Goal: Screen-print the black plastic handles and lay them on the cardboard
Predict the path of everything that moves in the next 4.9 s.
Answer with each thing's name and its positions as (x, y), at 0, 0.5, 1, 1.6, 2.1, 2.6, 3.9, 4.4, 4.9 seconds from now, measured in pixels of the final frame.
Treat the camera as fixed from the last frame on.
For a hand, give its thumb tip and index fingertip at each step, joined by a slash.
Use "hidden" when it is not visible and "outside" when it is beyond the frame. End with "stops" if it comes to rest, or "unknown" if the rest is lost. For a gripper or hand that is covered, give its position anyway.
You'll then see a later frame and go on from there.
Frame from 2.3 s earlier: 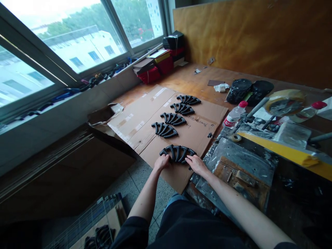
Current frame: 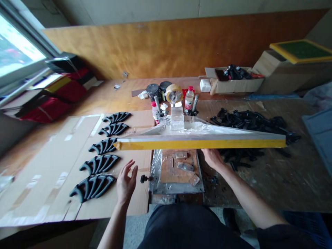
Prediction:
screen-printing frame with yellow edge: (189, 135) (191, 134) (184, 167) (184, 162) (184, 163) (194, 139) (200, 129) (200, 129) (190, 163)
ink-covered squeegee: (177, 118) (177, 118) (177, 118) (179, 171) (179, 167) (174, 120) stops
black plastic handle: hidden (177, 164) hidden hidden hidden (178, 165) (139, 159) (138, 160) (136, 162)
left hand: (137, 168)/(135, 162) (136, 133)/(142, 130) (153, 163)/(157, 159) (161, 167)/(160, 161) (161, 167)/(159, 160) (141, 137)/(150, 133) (143, 162)/(138, 167) (147, 146)/(150, 150) (150, 157)/(157, 157)
right hand: (202, 150)/(197, 145) (181, 164)/(175, 160) unknown

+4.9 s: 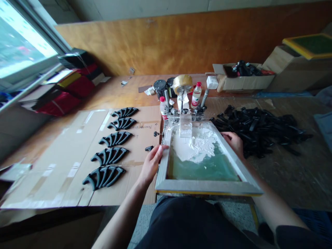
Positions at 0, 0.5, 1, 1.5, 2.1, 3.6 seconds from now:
screen-printing frame with yellow edge: (198, 156) (193, 155) (193, 156) (197, 155) (197, 124) (195, 156)
ink-covered squeegee: (186, 126) (185, 147) (187, 162) (184, 126) stops
black plastic handle: hidden hidden hidden hidden (173, 165) (142, 155)
left hand: (163, 147)/(169, 148) (170, 159)/(168, 152) (170, 159)/(168, 153) (157, 146)/(167, 146) (181, 161)/(187, 167) (166, 150)/(168, 146)
right hand: (222, 134)/(216, 135) (189, 149)/(187, 151) (193, 162)/(187, 163) (214, 118)/(212, 115) (183, 164)/(184, 164) (211, 141)/(212, 137)

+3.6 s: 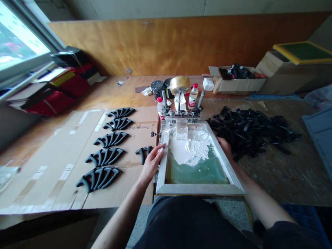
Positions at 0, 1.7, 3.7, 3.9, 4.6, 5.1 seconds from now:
screen-printing frame with yellow edge: (192, 156) (203, 131) (194, 156) (190, 155) (189, 156) (193, 154)
ink-covered squeegee: (182, 129) (182, 129) (182, 129) (184, 133) (184, 161) (183, 112)
left hand: (163, 150)/(165, 146) (153, 123)/(160, 120) (161, 150)/(165, 147) (168, 159)/(165, 152) (168, 160)/(166, 153) (155, 146)/(165, 146)
right hand: (207, 141)/(208, 137) (206, 135)/(207, 136) (210, 139)/(210, 138) (190, 137)/(190, 127) (190, 159)/(184, 160) (204, 121)/(202, 116)

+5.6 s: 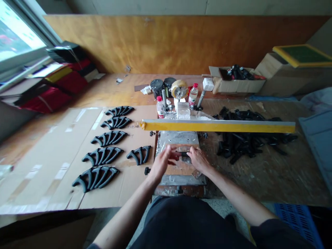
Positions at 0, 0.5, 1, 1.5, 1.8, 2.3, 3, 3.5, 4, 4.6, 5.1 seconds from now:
screen-printing frame with yellow edge: (202, 124) (202, 124) (202, 124) (202, 124) (202, 124) (194, 155) (189, 156) (189, 156) (207, 125) (207, 122) (207, 122)
ink-covered squeegee: (183, 111) (183, 111) (183, 111) (183, 111) (183, 111) (183, 111) (187, 165) (186, 147) (185, 112) stops
black plastic handle: (147, 153) (147, 153) (147, 153) (147, 153) (147, 153) (147, 153) (147, 153) (147, 153) (147, 153) (147, 153) (141, 147)
black plastic handle: (179, 154) (129, 160) (129, 160) (131, 157) stops
black plastic handle: hidden hidden (222, 146) (187, 156) (182, 156) hidden hidden hidden (186, 156) (146, 166) (127, 165)
left hand: (170, 146)/(175, 146) (137, 160)/(138, 164) (136, 159)/(136, 167) (138, 157)/(137, 168) (144, 142)/(145, 147) (161, 146)/(165, 146) (167, 159)/(165, 154) (167, 158)/(164, 152) (152, 122)/(162, 121) (138, 158)/(143, 162) (131, 160)/(138, 169)
right hand: (187, 156)/(189, 157) (180, 153)/(176, 153) (220, 149)/(222, 143) (192, 151)/(187, 149) (184, 158)/(179, 154) unknown

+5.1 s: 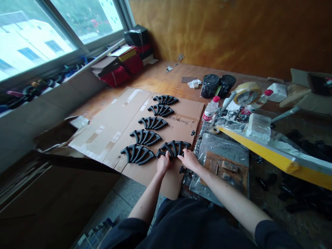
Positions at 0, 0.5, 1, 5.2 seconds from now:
black plastic handle: (186, 146) (188, 145) (189, 145) (207, 110)
black plastic handle: (180, 147) (180, 147) (181, 145) (200, 109)
black plastic handle: (174, 148) (174, 148) (175, 144) (195, 108)
black plastic handle: (168, 148) (168, 148) (169, 145) (191, 107)
black plastic handle: (162, 153) (162, 149) (163, 149) (189, 109)
left hand: (168, 151)/(171, 162) (175, 152)/(172, 153) (185, 154)/(179, 152) (179, 150)/(175, 146)
right hand: (179, 156)/(183, 152) (183, 152)/(183, 148) (190, 146)/(187, 145) (248, 185)/(247, 184)

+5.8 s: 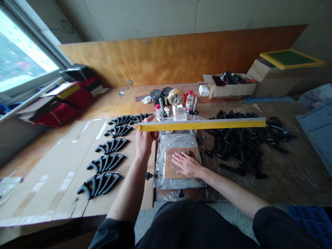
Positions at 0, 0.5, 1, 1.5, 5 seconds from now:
screen-printing frame with yellow edge: (192, 124) (189, 160) (188, 159) (188, 159) hidden
ink-covered squeegee: (180, 113) (180, 113) (180, 155) (183, 166) (166, 129)
left hand: (148, 121)/(155, 122) (164, 158)/(163, 154) (166, 162)/(164, 157) (166, 162)/(164, 157) unknown
right hand: (176, 173)/(171, 161) (205, 135)/(204, 130) (183, 156)/(183, 158) (185, 163)/(183, 165) (194, 120)/(193, 121)

